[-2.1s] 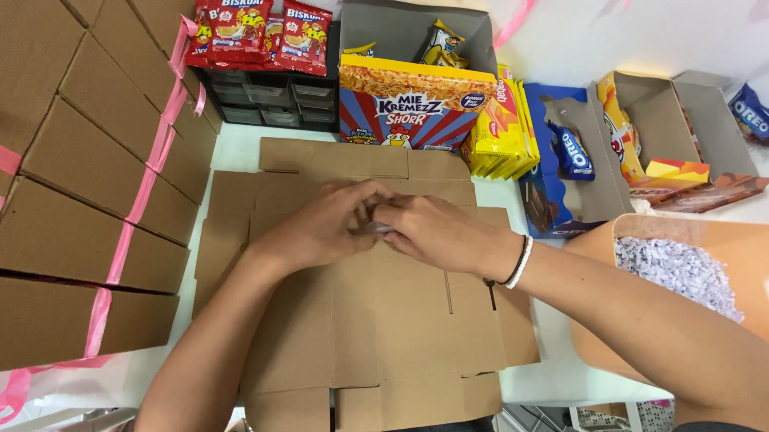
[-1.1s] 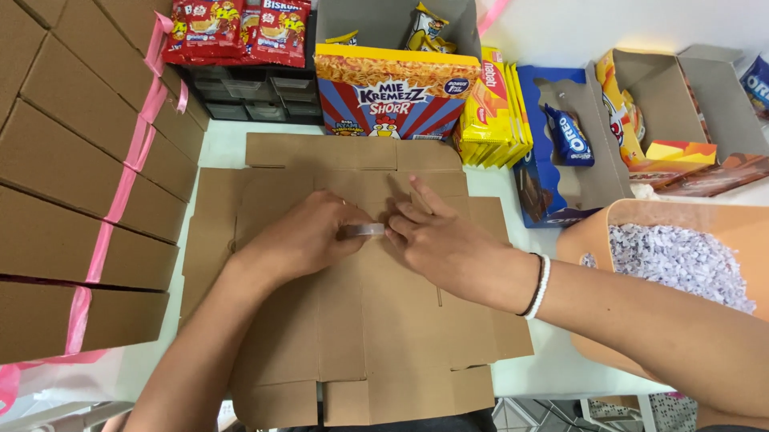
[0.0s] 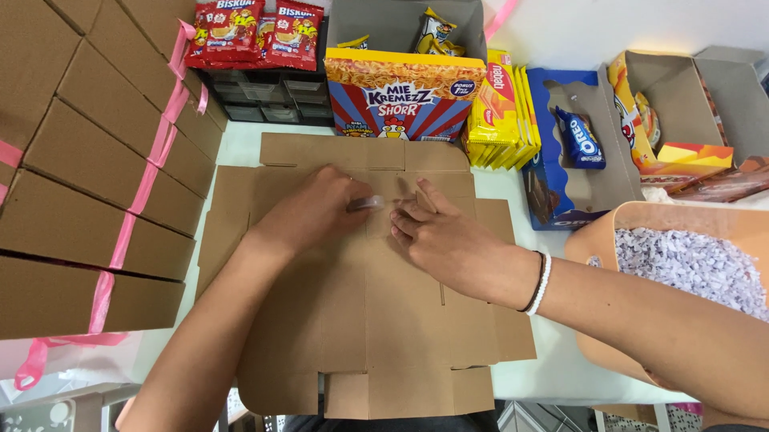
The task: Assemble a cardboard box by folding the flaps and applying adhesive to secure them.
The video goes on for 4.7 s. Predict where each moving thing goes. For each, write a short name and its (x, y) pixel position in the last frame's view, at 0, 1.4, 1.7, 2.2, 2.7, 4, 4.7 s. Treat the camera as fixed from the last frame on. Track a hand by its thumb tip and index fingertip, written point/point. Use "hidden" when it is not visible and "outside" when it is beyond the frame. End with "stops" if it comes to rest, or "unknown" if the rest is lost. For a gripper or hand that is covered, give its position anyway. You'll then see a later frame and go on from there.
small clear tape roll: (365, 204) (368, 201) (365, 190) (373, 227) (372, 212) (342, 217) hidden
left hand: (361, 208)/(356, 220) (365, 206)/(358, 216) (365, 196)/(362, 204) (370, 235)/(359, 243) (369, 221)/(352, 231) (373, 237)/(385, 161) (364, 200)/(349, 191)
right hand: (435, 247)/(401, 233) (435, 243)/(403, 234) (437, 244)/(401, 239) (440, 238)/(402, 233) (438, 233)/(400, 232) (448, 211)/(439, 211) (443, 200)/(443, 207)

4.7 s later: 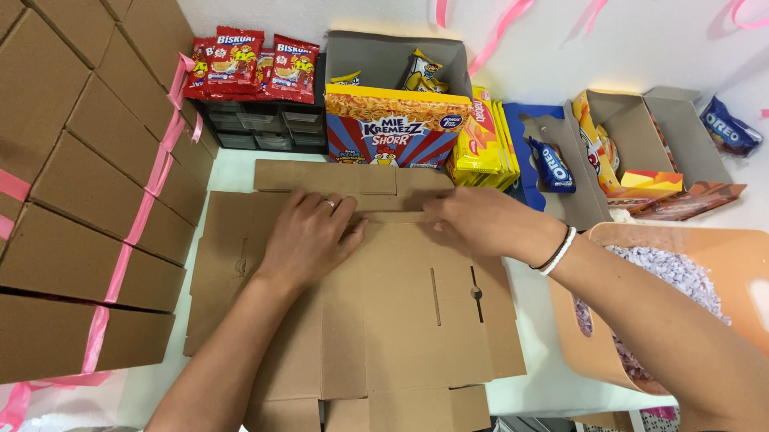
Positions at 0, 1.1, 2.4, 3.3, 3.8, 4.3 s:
small clear tape roll: hidden (347, 241) hidden hidden hidden (389, 283)
flat brown cardboard box blank: (363, 305) (364, 304) (363, 303) (356, 292) (370, 306) (386, 330)
left hand: (362, 224)/(347, 216) (370, 231)/(374, 213) (363, 231)/(368, 208) (364, 219)/(359, 196) (378, 225)/(353, 193) (401, 279)/(405, 242)
right hand: (439, 223)/(438, 229) (424, 215)/(422, 177) (436, 225)/(404, 207) (432, 222)/(421, 211) (503, 366)/(513, 324) (536, 366)/(557, 318)

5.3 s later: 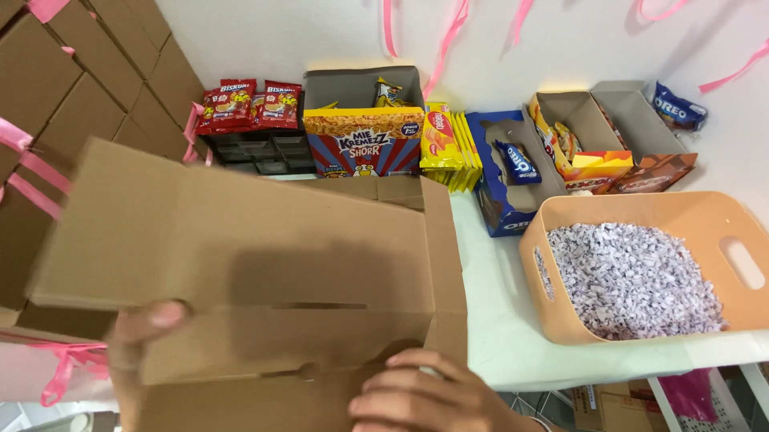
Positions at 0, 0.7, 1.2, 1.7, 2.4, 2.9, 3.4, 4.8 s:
small clear tape roll: hidden hidden hidden hidden (323, 398) hidden hidden (363, 199)
flat brown cardboard box blank: (270, 288) (349, 258) (370, 244) (358, 268) (356, 286) (362, 288) (356, 281) (348, 277)
left hand: (206, 359)/(189, 323) (372, 386)/(369, 366) unknown
right hand: outside/(352, 419) (476, 336)/(418, 296) (474, 296)/(482, 256) (464, 266)/(462, 238) (455, 267)/(473, 230) (472, 281)/(475, 240) (400, 306)/(393, 269) (421, 214)/(422, 194)

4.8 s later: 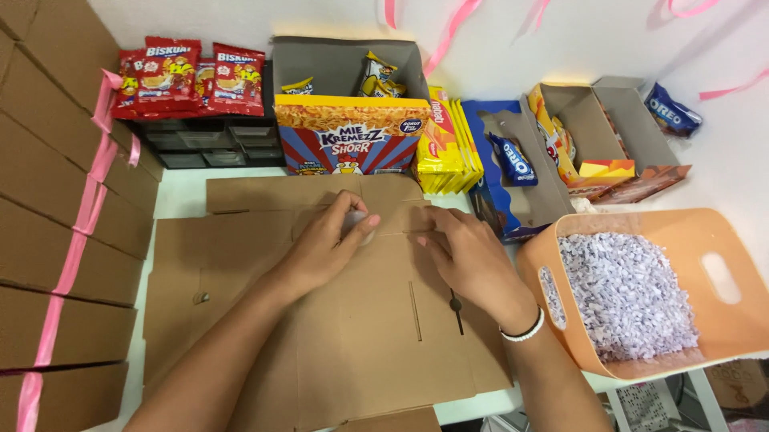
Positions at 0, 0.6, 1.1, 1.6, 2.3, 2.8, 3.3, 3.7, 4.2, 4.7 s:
small clear tape roll: (356, 222) (360, 218) (392, 206) (395, 205) (426, 207) (405, 209) (399, 217) (394, 206) (392, 187) (400, 213)
flat brown cardboard box blank: (339, 322) (342, 313) (347, 300) (345, 301) (339, 306) (338, 309) (335, 312) stops
left hand: (370, 214)/(365, 213) (371, 211)/(367, 219) (385, 192)/(394, 205) (389, 200)/(390, 208) (385, 222)/(389, 218) (383, 223)/(383, 217) (379, 226)/(378, 217) stops
right hand: (426, 242)/(425, 214) (417, 217)/(427, 186) (399, 228)/(402, 196) (402, 217)/(407, 203) (422, 208)/(436, 193) (406, 218)/(409, 210) (404, 221)/(402, 226) (396, 209)/(396, 216) (393, 194)/(393, 195) (405, 221)/(399, 215)

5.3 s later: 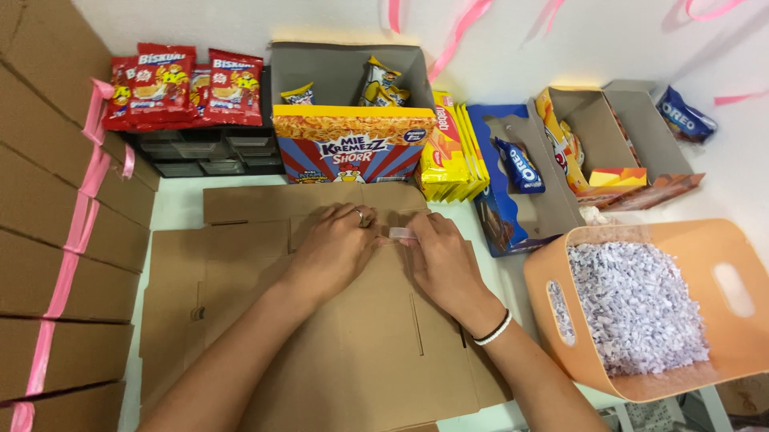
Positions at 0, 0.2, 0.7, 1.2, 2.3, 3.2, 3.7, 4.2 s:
small clear tape roll: (402, 233) (402, 232) (400, 212) (404, 208) (396, 218) (405, 230) (399, 219) (398, 206)
left hand: (380, 239)/(381, 232) (380, 240)/(381, 233) (380, 237)/(380, 235) (381, 241)/(381, 236) (373, 239)/(366, 250) (374, 240)/(379, 234) (376, 239)/(377, 239) (372, 242)/(373, 243)
right hand: (417, 238)/(410, 241) (421, 235)/(412, 243) (407, 215)/(407, 220) (405, 213)/(401, 212) (410, 222)/(403, 232) (408, 236)/(406, 241) (410, 225)/(405, 232) (399, 210)/(396, 214)

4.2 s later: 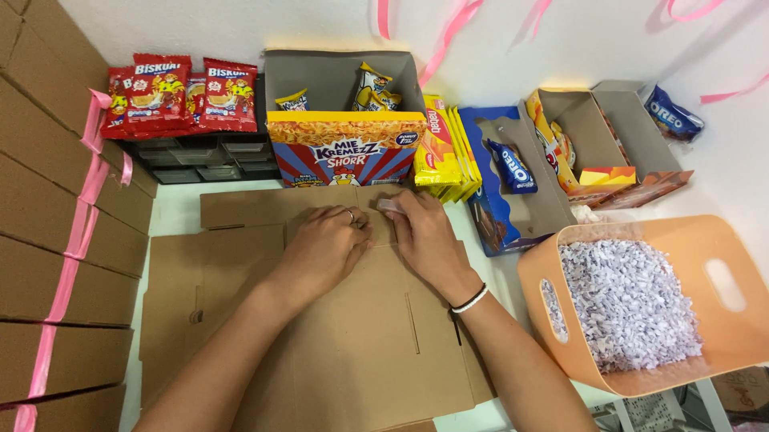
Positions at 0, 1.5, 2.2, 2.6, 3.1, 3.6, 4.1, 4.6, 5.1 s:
small clear tape roll: (390, 206) (386, 212) (393, 232) (387, 216) (388, 207) (394, 233) (389, 216) (384, 204) (400, 226)
right hand: (391, 210)/(388, 214) (390, 214)/(385, 221) (399, 234)/(394, 242) (395, 219)/(390, 228) (391, 210)/(386, 213) (397, 234)/(397, 244) (397, 221)/(394, 229) (389, 208)/(384, 213) (398, 232)/(394, 211)

